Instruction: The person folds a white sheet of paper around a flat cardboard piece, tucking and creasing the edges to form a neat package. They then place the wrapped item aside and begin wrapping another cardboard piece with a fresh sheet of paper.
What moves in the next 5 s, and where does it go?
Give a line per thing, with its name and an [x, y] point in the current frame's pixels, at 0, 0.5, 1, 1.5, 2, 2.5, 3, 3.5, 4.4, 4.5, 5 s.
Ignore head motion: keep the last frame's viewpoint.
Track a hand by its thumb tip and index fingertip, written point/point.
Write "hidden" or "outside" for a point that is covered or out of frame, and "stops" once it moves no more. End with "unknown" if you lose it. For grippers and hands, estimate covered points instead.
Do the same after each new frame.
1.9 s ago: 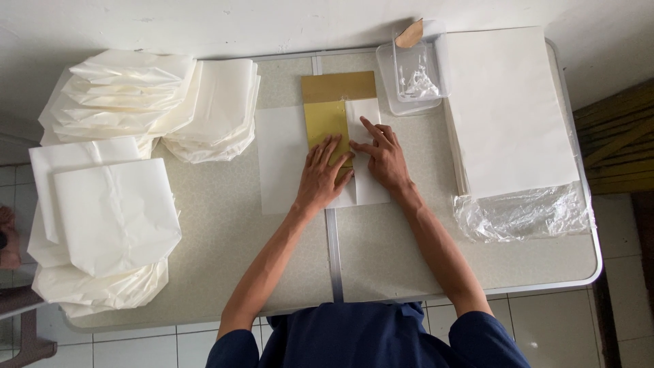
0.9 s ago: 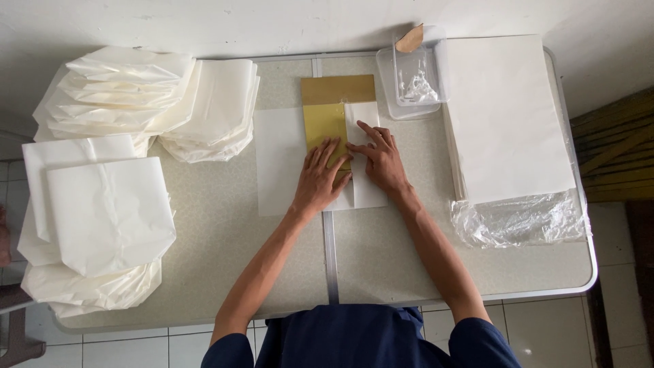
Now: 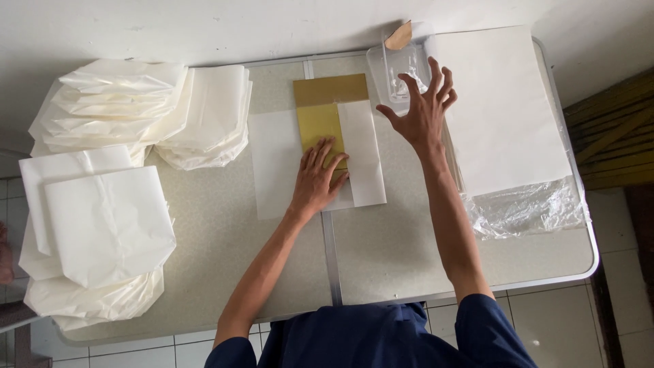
left hand: [348, 172]/[345, 157] [349, 173]/[346, 157] [348, 172]/[345, 157] [349, 173]/[340, 153] [348, 174]/[341, 147] [354, 181]/[338, 146] [355, 181]/[342, 146] [354, 180]/[336, 143] [355, 181]/[337, 143] [355, 181]/[336, 143] [358, 192]/[341, 146]
right hand: [375, 106]/[400, 77] [380, 101]/[395, 88] [385, 102]/[399, 84] [366, 143]/[355, 136] [366, 149]/[350, 152] [370, 147]/[351, 150] [374, 146]/[353, 150] [372, 148]/[352, 151] [376, 145]/[351, 155] [376, 144]/[351, 154] [376, 148]/[352, 165]

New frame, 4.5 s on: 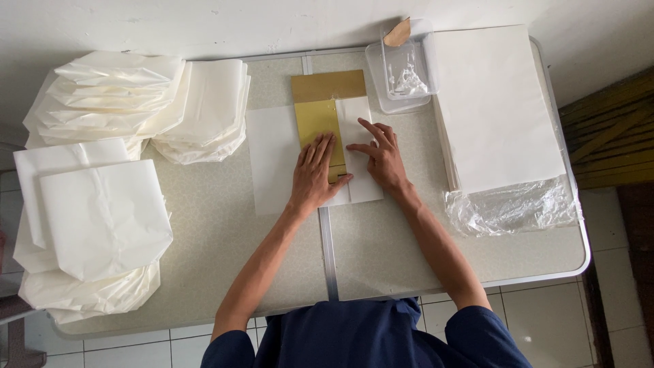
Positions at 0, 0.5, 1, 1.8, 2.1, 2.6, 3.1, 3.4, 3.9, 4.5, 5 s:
left hand: [352, 177]/[334, 140] [356, 188]/[339, 142] [355, 187]/[346, 147] [356, 190]/[335, 134] [355, 195]/[336, 135] [346, 170]/[332, 135] [346, 168]/[336, 133] [346, 168]/[337, 135] [345, 167]/[340, 136] [341, 164]/[334, 136] [337, 163]/[339, 136]
right hand: [374, 141]/[349, 150] [374, 145]/[350, 161] [373, 150]/[350, 165] [365, 155]/[345, 171] [372, 151]/[349, 166] [367, 167]/[349, 191] [372, 175]/[350, 186] [372, 182]/[357, 200] [350, 207]/[352, 180] [354, 195]/[350, 184] [351, 158]/[353, 136]

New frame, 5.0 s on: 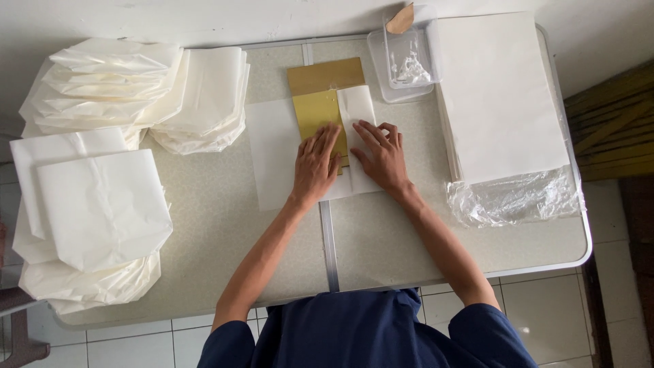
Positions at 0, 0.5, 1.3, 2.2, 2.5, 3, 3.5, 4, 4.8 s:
white paper sheet: [316, 148] [315, 149] [317, 150] [311, 149] [315, 150] [332, 146] stops
left hand: [338, 153]/[340, 125] [341, 157]/[349, 139] [342, 157]/[347, 132] [287, 154]/[253, 124] [285, 149]/[243, 123] [316, 136]/[288, 95] [339, 144]/[323, 107] [343, 136]/[332, 112] [335, 146]/[330, 112]
right hand: [353, 147]/[355, 125] [347, 205]/[352, 175] [381, 160]/[372, 153] [345, 162]/[342, 129] [359, 150]/[358, 118] [338, 159]/[349, 107] [341, 157]/[351, 105] [356, 131]/[352, 99] [361, 122]/[373, 88]

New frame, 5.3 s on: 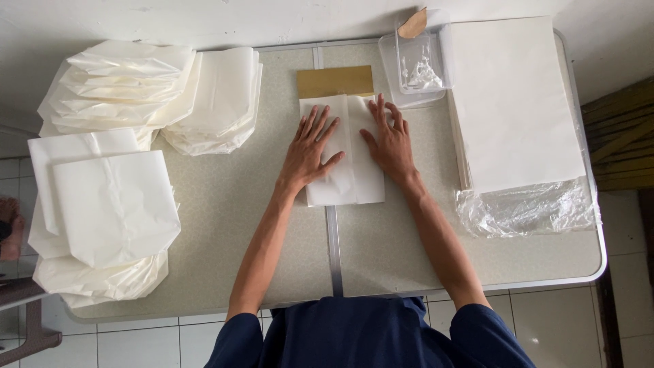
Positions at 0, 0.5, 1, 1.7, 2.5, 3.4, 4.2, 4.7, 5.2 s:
left hand: [346, 154]/[341, 119] [344, 159]/[337, 121] [347, 159]/[338, 120] [354, 190]/[343, 131] [349, 158]/[345, 129] [347, 201]/[341, 182] [332, 176]/[325, 180] [351, 186]/[346, 184] [350, 187]/[346, 185]
right hand: [361, 130]/[376, 96] [357, 133]/[362, 106] [356, 134]/[361, 107] [356, 135]/[362, 107] [354, 134]/[363, 106] [354, 166]/[365, 106] [350, 184]/[353, 122] [363, 144]/[354, 115] [357, 149]/[361, 110]

